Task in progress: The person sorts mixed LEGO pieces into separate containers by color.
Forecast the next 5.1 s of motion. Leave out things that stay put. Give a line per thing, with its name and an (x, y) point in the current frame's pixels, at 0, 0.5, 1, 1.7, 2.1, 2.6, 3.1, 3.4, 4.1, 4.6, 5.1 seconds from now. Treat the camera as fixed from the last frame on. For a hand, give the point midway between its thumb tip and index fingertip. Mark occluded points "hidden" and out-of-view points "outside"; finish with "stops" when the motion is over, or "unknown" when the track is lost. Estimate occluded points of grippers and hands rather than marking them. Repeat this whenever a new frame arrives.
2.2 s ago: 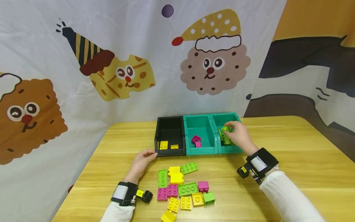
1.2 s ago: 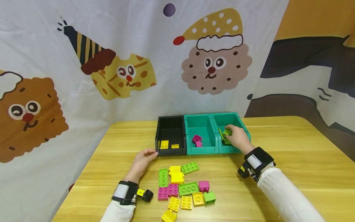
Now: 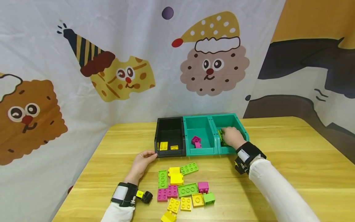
pink LEGO brick: (203, 187) (203, 187) (203, 187) (203, 187) (203, 187) (203, 187) (203, 186) (203, 185) (204, 181) (204, 171) (206, 141)
right hand: (225, 131) (224, 129) (219, 138) (206, 161) (201, 179) (200, 184) (200, 190) (200, 189) (201, 185) (202, 173) (204, 143)

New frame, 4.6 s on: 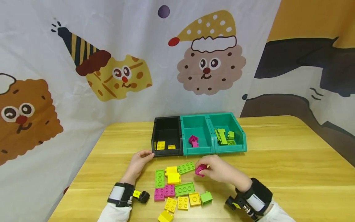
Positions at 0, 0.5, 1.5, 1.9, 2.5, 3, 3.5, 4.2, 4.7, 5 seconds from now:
pink LEGO brick: (201, 170) (203, 141) (200, 134) (198, 139) hidden hidden (198, 142) stops
right hand: (199, 172) (201, 142) (201, 134) (202, 140) (201, 144) (198, 140) (199, 141) (199, 149) (204, 158) (207, 161)

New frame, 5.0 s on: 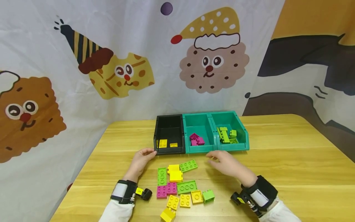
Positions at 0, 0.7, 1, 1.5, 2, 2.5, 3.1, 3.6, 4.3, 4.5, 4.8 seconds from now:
small green LEGO brick: (209, 195) (209, 195) (209, 195) (207, 196) (207, 196) (207, 190) (206, 167) (224, 133) (232, 131) (231, 130) hidden
right hand: (209, 160) (206, 197) (205, 201) (206, 203) (207, 202) (207, 196) (204, 170) (226, 134) (233, 129) stops

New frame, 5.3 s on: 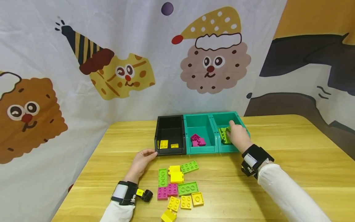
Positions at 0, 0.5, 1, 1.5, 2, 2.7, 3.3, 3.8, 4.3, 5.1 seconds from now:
left hand: (158, 154) (158, 153) (158, 153) (158, 153) (158, 153) (158, 153) (158, 154) (158, 153) (156, 150) (160, 162)
right hand: (231, 130) (233, 135) (231, 132) (224, 132) (234, 138) (263, 137) (250, 146) stops

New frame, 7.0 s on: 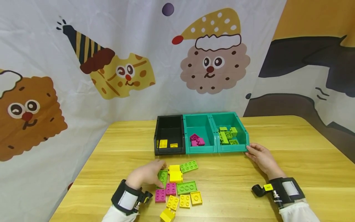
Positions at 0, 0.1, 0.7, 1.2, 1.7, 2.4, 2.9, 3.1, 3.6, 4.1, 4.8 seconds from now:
long green LEGO plate: (163, 178) (163, 178) (162, 179) (163, 173) (163, 165) (174, 152) (199, 138) (209, 132) (226, 132) (227, 138) (228, 145)
left hand: (167, 180) (167, 181) (167, 180) (165, 169) (163, 163) (173, 150) (198, 137) (207, 130) (228, 128) (232, 137) (232, 145)

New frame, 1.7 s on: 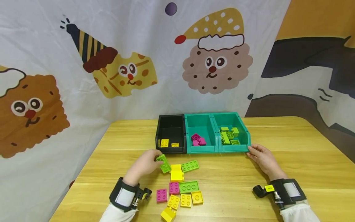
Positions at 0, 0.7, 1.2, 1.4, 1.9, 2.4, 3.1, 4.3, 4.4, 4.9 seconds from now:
long green LEGO plate: (164, 164) (175, 151) (201, 138) (210, 132) (228, 132) (229, 138) (230, 145) hidden hidden (227, 141)
left hand: (165, 162) (175, 150) (200, 137) (209, 130) (230, 129) (234, 137) (233, 146) (237, 145) (236, 141) (211, 134)

